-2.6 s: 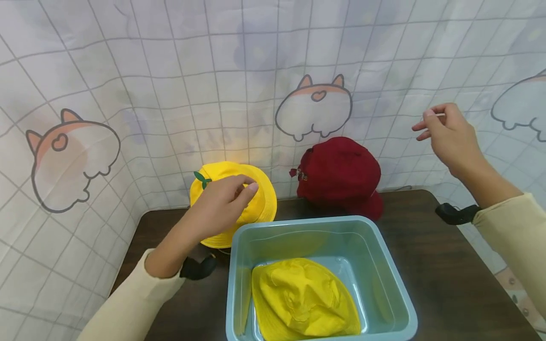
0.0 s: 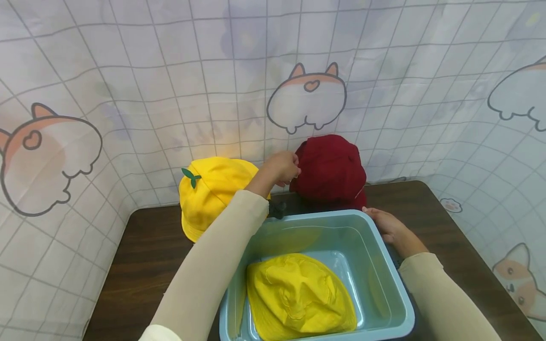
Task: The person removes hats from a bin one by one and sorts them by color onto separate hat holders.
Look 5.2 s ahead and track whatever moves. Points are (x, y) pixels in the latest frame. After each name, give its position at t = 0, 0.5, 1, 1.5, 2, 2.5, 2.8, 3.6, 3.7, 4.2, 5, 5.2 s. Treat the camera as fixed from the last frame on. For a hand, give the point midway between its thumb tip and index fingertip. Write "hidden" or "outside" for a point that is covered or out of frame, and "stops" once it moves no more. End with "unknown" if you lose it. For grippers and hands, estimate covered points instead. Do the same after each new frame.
plain yellow bucket hat: (299, 296) (299, 296) (299, 296) (299, 296) (299, 296) (299, 296) (299, 296) (298, 296) (298, 296) (296, 298) (297, 286) (300, 272)
left hand: (297, 174) (296, 162) (276, 173) (244, 207) (233, 228) (235, 236) (236, 238) stops

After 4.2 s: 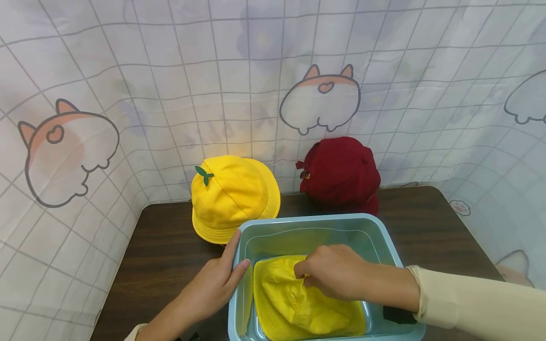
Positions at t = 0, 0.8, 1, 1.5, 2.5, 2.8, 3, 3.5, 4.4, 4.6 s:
plain yellow bucket hat: (305, 298) (307, 287) (312, 274) (298, 218) (221, 162) (213, 173) (213, 177) (223, 189) stops
left hand: (246, 241) (246, 241) (246, 240) (248, 246) (246, 240) (247, 241) (247, 241) (246, 241) (188, 214) (169, 199)
right hand: (301, 280) (317, 256) (321, 237) (310, 177) (223, 117) (210, 132) (208, 139) (215, 153) (230, 139) (250, 134)

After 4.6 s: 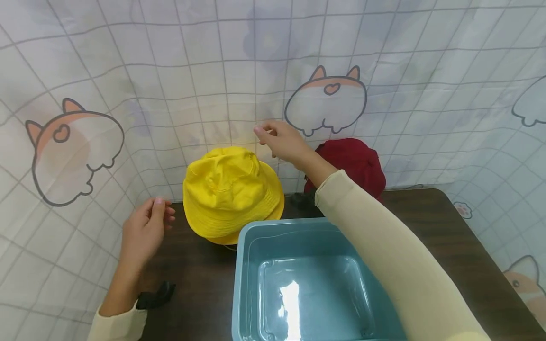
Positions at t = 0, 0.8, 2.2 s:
left hand: (173, 199) (191, 199) (192, 198)
right hand: (255, 134) (270, 173) (273, 183)

